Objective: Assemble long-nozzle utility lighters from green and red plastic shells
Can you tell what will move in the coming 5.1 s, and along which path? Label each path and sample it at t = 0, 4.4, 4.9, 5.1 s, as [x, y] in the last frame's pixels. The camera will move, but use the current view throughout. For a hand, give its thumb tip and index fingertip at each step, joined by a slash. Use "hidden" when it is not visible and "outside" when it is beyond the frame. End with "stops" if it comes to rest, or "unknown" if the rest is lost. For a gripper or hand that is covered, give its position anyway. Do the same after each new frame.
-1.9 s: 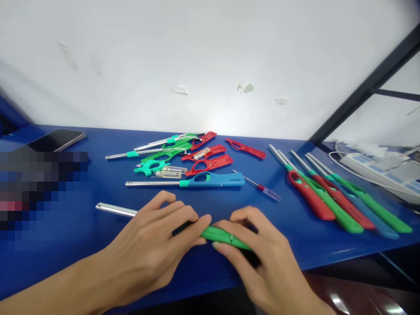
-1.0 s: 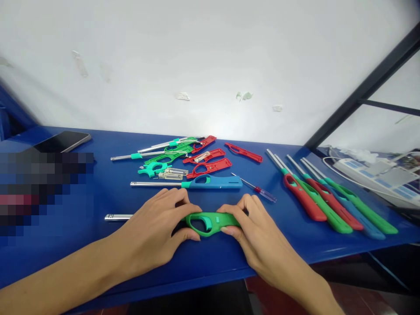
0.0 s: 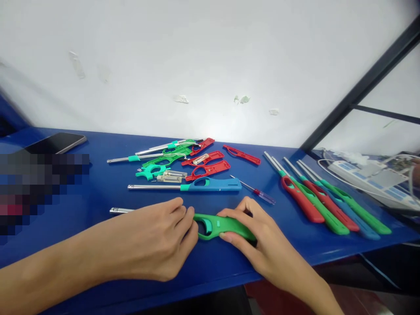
green plastic shell cover: [219, 225] [197, 242] stops

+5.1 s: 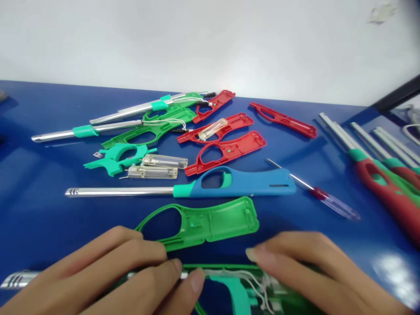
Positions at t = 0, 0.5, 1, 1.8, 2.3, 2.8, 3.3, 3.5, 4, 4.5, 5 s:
green long-nozzle lighter body: hidden [217, 261] [219, 262] [219, 262] [219, 262] [214, 266] [217, 256] [217, 256] [218, 258] [215, 261] [211, 253]
green plastic shell cover: [202, 223] [202, 223] [208, 174] [225, 167] [239, 173] [241, 198] [242, 205] [242, 206] [243, 210] [241, 215] [234, 207]

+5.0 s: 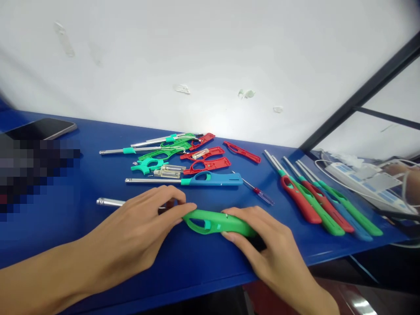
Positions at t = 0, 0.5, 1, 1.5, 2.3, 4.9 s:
green long-nozzle lighter body: [198, 221] [195, 225] [202, 227] [197, 209] [189, 217] hidden
green plastic shell cover: [218, 220] [211, 224] [219, 236] [212, 223] [197, 222] hidden
left hand: [166, 213]/[194, 213] [182, 217]/[193, 218] [183, 216]/[201, 214] [166, 192]/[181, 192] [169, 209]/[186, 211] [174, 226]/[177, 238]
right hand: [229, 232]/[224, 214] [226, 239]/[216, 223] [218, 246]/[208, 224] [214, 236]/[200, 208] [214, 239]/[189, 219] unknown

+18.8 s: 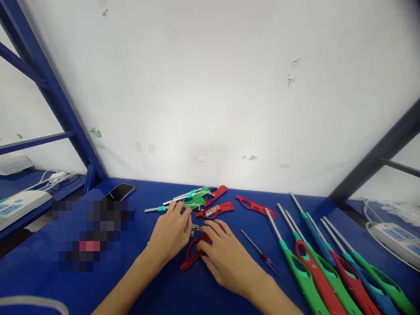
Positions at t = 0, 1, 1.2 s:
empty red shell half: [198, 249] [214, 253] [214, 253]
left hand: [190, 216]/[191, 216] [206, 226]/[209, 214] [207, 228]/[210, 217]
right hand: [200, 257]/[199, 251] [215, 230]/[215, 220] [217, 228]/[216, 216]

